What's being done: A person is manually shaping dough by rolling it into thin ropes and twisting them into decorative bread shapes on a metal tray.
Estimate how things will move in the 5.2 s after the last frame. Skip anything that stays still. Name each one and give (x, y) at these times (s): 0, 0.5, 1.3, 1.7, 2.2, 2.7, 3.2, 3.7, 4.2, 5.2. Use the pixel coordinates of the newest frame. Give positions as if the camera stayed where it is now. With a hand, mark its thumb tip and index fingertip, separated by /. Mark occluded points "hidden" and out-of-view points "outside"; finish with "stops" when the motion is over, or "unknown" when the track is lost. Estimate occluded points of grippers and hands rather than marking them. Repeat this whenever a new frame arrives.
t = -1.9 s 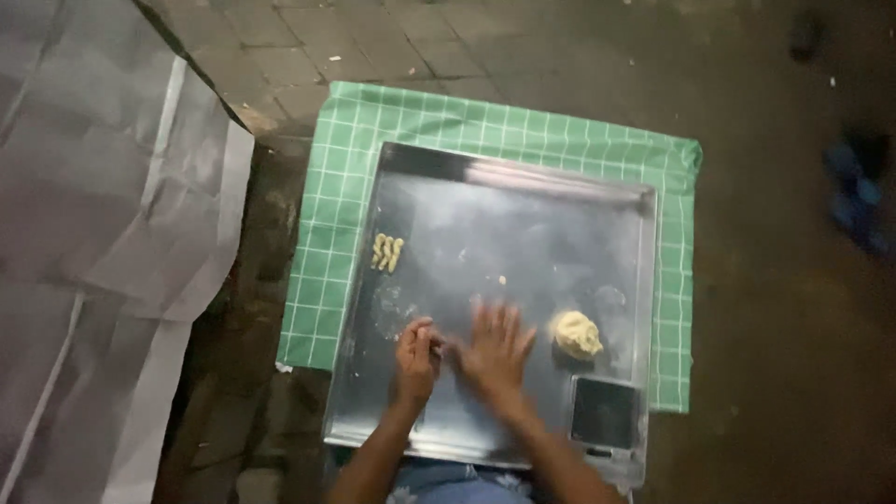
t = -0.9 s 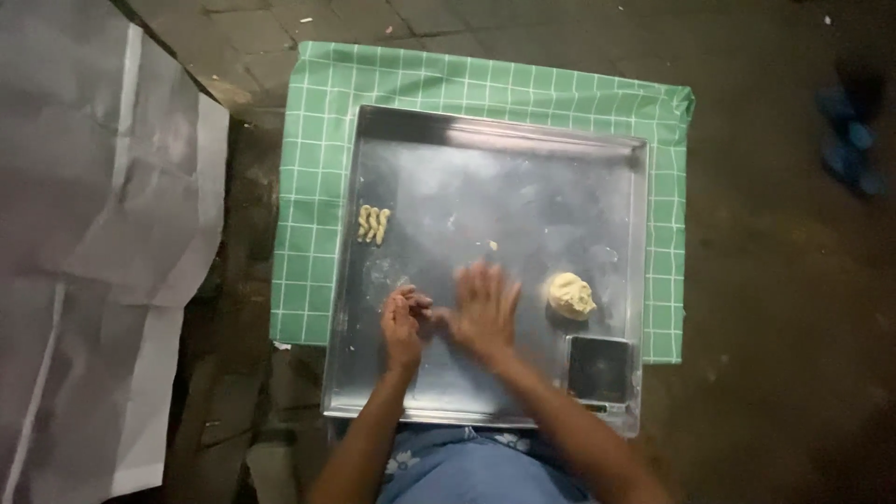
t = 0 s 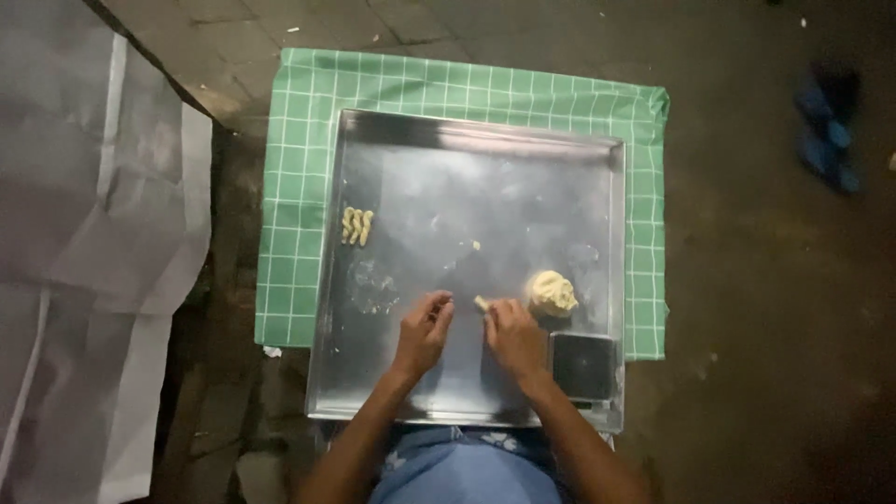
thin dough rope: (486, 305) (468, 297) (473, 287) (477, 271) (477, 269) (474, 270) (472, 270) (467, 267) (468, 269) (469, 292)
left hand: (451, 308)/(451, 296) (444, 301)/(440, 282) (423, 299)/(423, 288) (412, 297)/(415, 286) (411, 299)/(413, 290) (411, 297)/(414, 289) (413, 297)/(414, 290) (411, 297)/(412, 290) (412, 298)/(413, 290) (461, 328)/(463, 295)
right hand: (484, 320)/(492, 310) (458, 338)/(466, 299) (433, 320)/(462, 274) (435, 286)/(468, 246) (435, 283)/(469, 243) (428, 287)/(457, 243) (426, 289)/(457, 244) (423, 285)/(456, 242) (426, 294)/(453, 249) (465, 333)/(470, 293)

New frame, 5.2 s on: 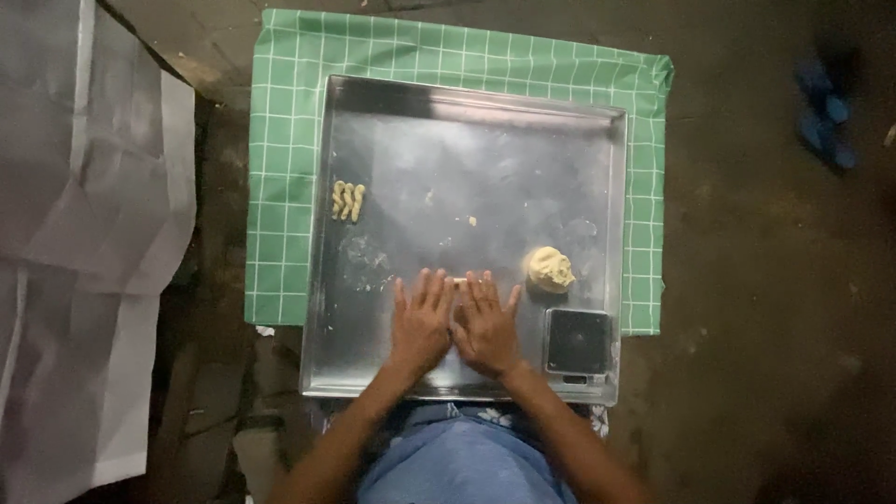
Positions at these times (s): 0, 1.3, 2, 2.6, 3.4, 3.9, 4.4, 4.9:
left hand: (449, 318)/(451, 285) (447, 315)/(453, 268) (445, 329)/(448, 284) (464, 327)/(460, 285) (463, 318)/(452, 275) (455, 326)/(447, 278) (455, 321)/(444, 276) (459, 338)/(453, 297)
right hand: (453, 322)/(458, 282) (454, 305)/(469, 270) (451, 326)/(470, 286) (444, 322)/(464, 281) (448, 320)/(468, 277) (454, 323)/(468, 281) (450, 322)/(473, 277) (441, 347)/(461, 297)

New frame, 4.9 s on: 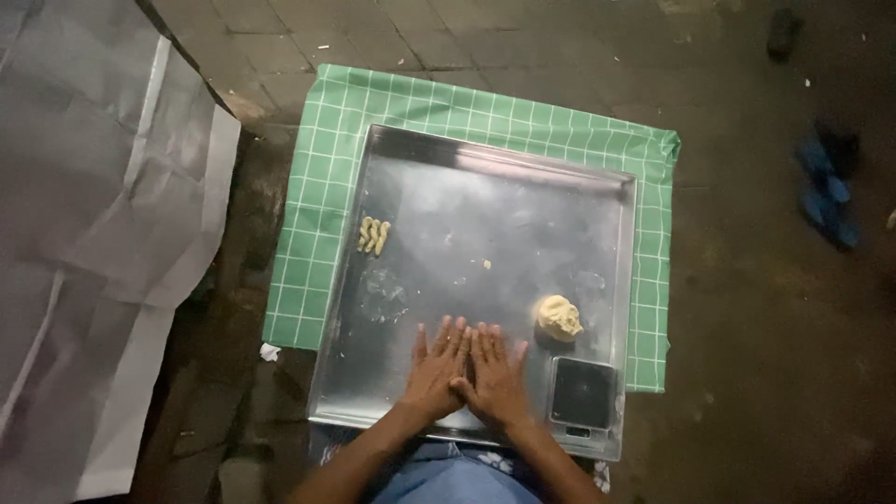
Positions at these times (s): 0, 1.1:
left hand: (470, 372)/(467, 332) (466, 340)/(463, 328)
right hand: (452, 380)/(474, 332) (487, 343)/(488, 325)

